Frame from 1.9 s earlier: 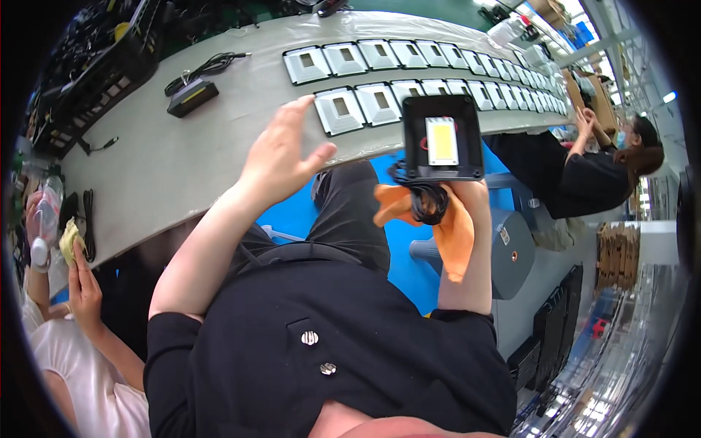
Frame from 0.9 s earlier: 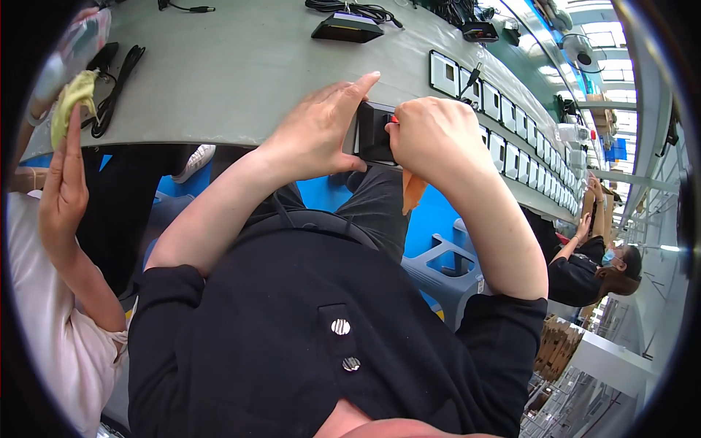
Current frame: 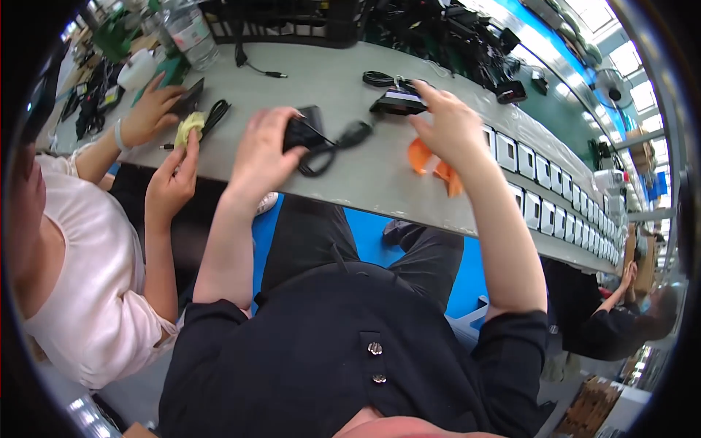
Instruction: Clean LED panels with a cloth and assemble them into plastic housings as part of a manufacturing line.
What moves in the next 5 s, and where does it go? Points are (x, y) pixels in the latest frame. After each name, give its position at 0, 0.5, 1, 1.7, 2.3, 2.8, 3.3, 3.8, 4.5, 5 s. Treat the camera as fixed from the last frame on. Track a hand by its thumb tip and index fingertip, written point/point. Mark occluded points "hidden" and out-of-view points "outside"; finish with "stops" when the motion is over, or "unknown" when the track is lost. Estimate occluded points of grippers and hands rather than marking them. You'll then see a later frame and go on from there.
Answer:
orange cleaning cloth: (434, 164) (436, 175) (443, 204) (427, 192) (438, 194) (480, 288) (501, 277) (488, 236) (476, 191) (471, 188)
black LED housing with cable: (303, 129) (285, 118) (270, 86) stops
black LED housing with cable: (399, 103) (407, 125) (418, 153) (425, 190) (438, 203) (485, 234) (539, 256) (473, 198) (397, 180) (391, 181)
square silver reflector cover: (485, 141) (485, 141) (485, 141) (485, 141) (485, 141) (485, 141) (480, 140) (399, 174) (378, 177) hidden
left hand: (301, 149)/(297, 114) (319, 131)/(324, 82) (297, 108)/(285, 59) (420, 229)/(449, 144) (432, 246)/(468, 161) (460, 281)/(509, 178) (470, 163)/(478, 105) (388, 200)/(395, 127) (374, 205)/(380, 124) (388, 202)/(391, 156)
right hand: (417, 117)/(422, 92) (429, 121)/(433, 126) (437, 146)/(434, 155) (427, 206)/(433, 194) (446, 220)/(452, 208) (475, 245)/(469, 201) (547, 258)/(538, 229) (493, 198)/(490, 190) (409, 175)/(410, 169) (406, 178)/(402, 165)

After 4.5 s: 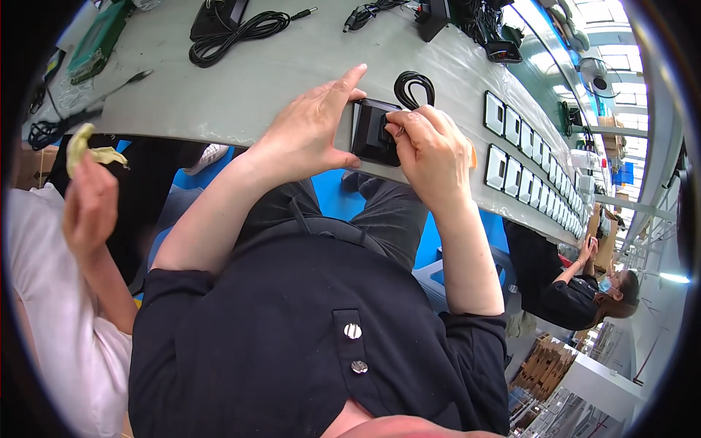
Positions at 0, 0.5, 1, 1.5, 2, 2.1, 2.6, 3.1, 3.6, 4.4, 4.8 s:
orange cleaning cloth: (472, 157) (467, 152) (409, 66) (496, 109) (545, 234) (541, 251) (494, 247) (477, 202) (469, 194) (459, 200) (458, 206)
black LED housing with cable: (378, 131) (368, 132) (333, 103) (311, 75) outside outside outside stops
black LED housing with cable: (434, 18) (434, 18) (434, 18) (515, 37) (563, 174) (564, 198) (505, 204) (468, 159) (459, 154) (465, 164) (474, 172)
square silver reflector cover: (496, 168) (496, 168) (496, 168) (496, 168) (496, 168) (496, 168) (495, 166) (458, 150) hidden hidden hidden
left hand: (346, 158)/(365, 64) (363, 155)/(373, 102) (325, 130)/(331, 74) (302, 95)/(308, 45) (227, 9)/outside (211, 1)/outside (480, 178)/(504, 135) (444, 173)/(469, 113) (436, 172)/(459, 125) (424, 170)/(455, 139) (425, 180)/(456, 149)
right hand: (394, 128)/(396, 121) (390, 130)/(386, 115) (408, 27)/outside (499, 60)/(506, 68) (566, 205)/(570, 179) (562, 223)/(571, 208) (518, 203)/(522, 207) (477, 156)/(487, 160) (460, 147)/(471, 151) (444, 190)/(458, 164) (439, 198)/(468, 160)

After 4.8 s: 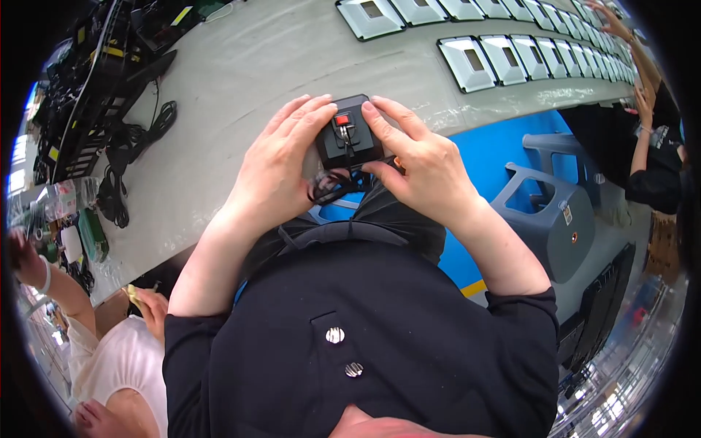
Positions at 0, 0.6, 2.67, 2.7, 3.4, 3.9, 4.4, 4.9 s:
orange cleaning cloth: (399, 164) (349, 102) (412, 202) (395, 204) (306, 131) (339, 76) (340, 74) (356, 82)
black LED housing with cable: (347, 131) (277, 143) (113, 196) stops
black LED housing with cable: hidden hidden (353, 160) (335, 164) (245, 151) (245, 133) (249, 132) (259, 134)
square silver reflector cover: (370, 16) (370, 16) (300, 125) (291, 131) (272, 133) (260, 135) hidden hidden
left hand: (335, 166)/(332, 110) (273, 170)/(251, 123) (296, 156)/(288, 65) (296, 166)/(286, 72) (296, 162)/(287, 101) (285, 171)/(256, 82) (288, 167)/(263, 86) (299, 155)/(288, 98)
right hand: (375, 167)/(362, 107) (286, 72)/(262, 58) (437, 177)/(429, 173) (420, 178)/(409, 175) (307, 130)/(270, 124) (325, 125)/(295, 121) (323, 124)/(297, 119) (330, 141)/(299, 105)

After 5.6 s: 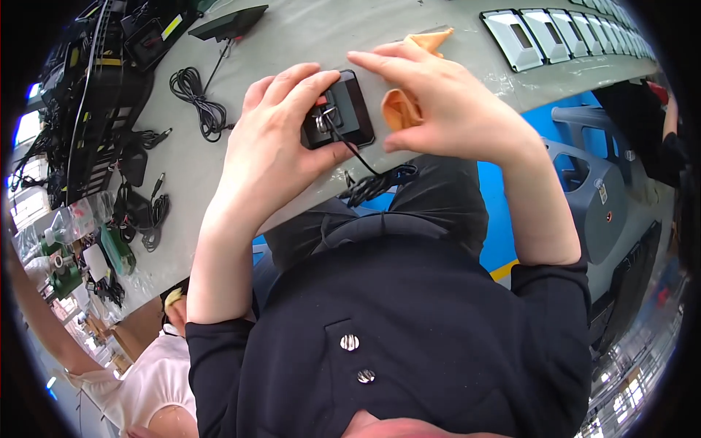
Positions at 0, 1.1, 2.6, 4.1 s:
orange cleaning cloth: (411, 88) (537, 128) (533, 174) (347, 56)
black LED housing with cable: (337, 111) (195, 113) (158, 119) (158, 119)
black LED housing with cable: (229, 23) hidden (436, 81) (300, 140)
square silver reflector cover: (512, 39) hidden (303, 133) hidden
left hand: (341, 149)/(335, 77) (205, 138)/(169, 115) (308, 171)/(263, 91) (314, 167)/(259, 100)
right hand: (397, 131)/(363, 58) (548, 36)/(544, 30) (512, 106)/(495, 64) (365, 131)/(305, 85)

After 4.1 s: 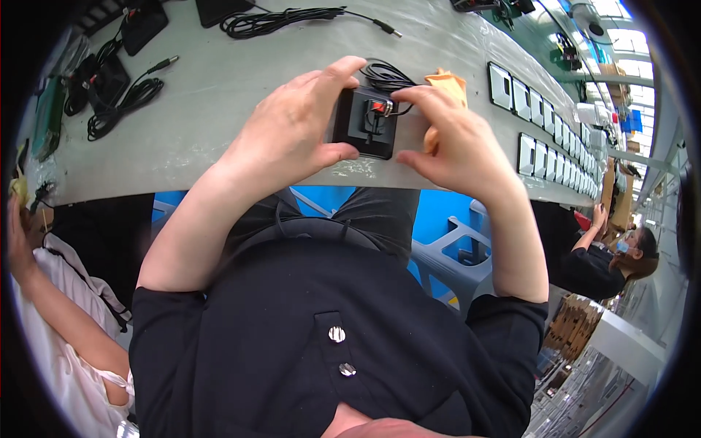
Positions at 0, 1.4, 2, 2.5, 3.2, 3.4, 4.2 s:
orange cleaning cloth: (445, 96) (455, 98) (418, 80) (538, 153) (516, 235) (519, 214) (503, 182)
black LED housing with cable: (367, 123) (363, 120) (334, 132) (182, 70) (172, 65) stops
black LED housing with cable: hidden hidden (390, 19) (542, 91) (531, 185) (499, 155) (403, 130)
square silver reflector cover: (501, 85) (501, 85) (501, 85) (501, 85) (489, 85) (446, 121) hidden
left hand: (344, 150)/(362, 69) (356, 153)/(380, 95) (329, 166)/(335, 110) (184, 96)/(159, 57) (473, 99)/(486, 43) (423, 137)/(448, 65) (398, 158)/(429, 105)
right hand: (409, 148)/(401, 88) (398, 149)/(394, 92) (407, 30)/outside (567, 124)/(569, 117) (560, 210)/(560, 189) (539, 175)/(534, 170) (437, 130)/(438, 124)

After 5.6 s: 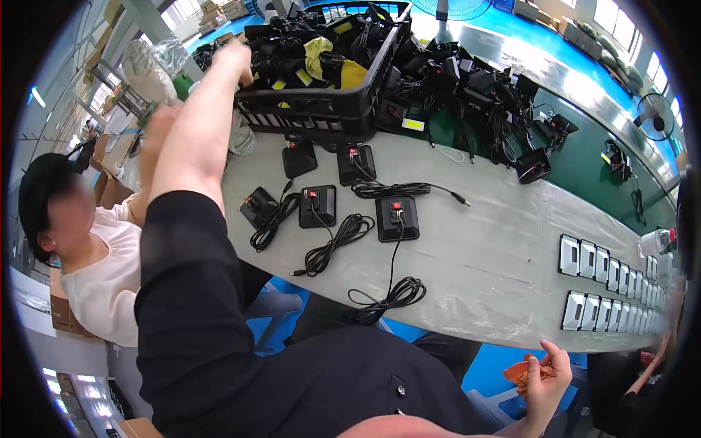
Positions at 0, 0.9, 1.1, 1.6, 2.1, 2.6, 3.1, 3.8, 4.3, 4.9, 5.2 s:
orange cleaning cloth: (526, 374) (560, 358) (565, 338) (522, 308) (526, 328) (548, 320) (545, 330) (536, 309) (539, 315) (550, 311) (510, 301)
black LED housing with cable: hidden (533, 170) (572, 246) (529, 256) (533, 285) (567, 273) (566, 277) (555, 185) (522, 172) (536, 193) (540, 211)
black LED housing with cable: hidden (508, 273) (510, 319) (516, 310) (516, 310) (516, 310) (516, 310) (516, 310) (525, 292) (526, 306) (526, 306)
black LED housing with cable: hidden hidden hidden (357, 129) (391, 115) (438, 171) (486, 242) (505, 273) stops
left hand: (246, 82)/(239, 66) (517, 113)/(532, 171) (573, 211)/(567, 244) (492, 210)/(478, 202) (379, 120)/(386, 115) (496, 40)/(482, 17) (495, 234)/(502, 175) (554, 197)/(551, 171) (528, 189)/(516, 151) (528, 176)/(533, 199) (531, 202)/(530, 214)
right hand: (532, 361)/(542, 344) (586, 342)/(590, 328) (590, 322)/(595, 305) (533, 258)/(545, 248) (540, 284)/(551, 273) (573, 276)/(579, 264) (578, 273)/(563, 268) (500, 267)/(513, 254) (552, 261)/(549, 255) (560, 271)/(566, 258) (522, 251)/(524, 245)

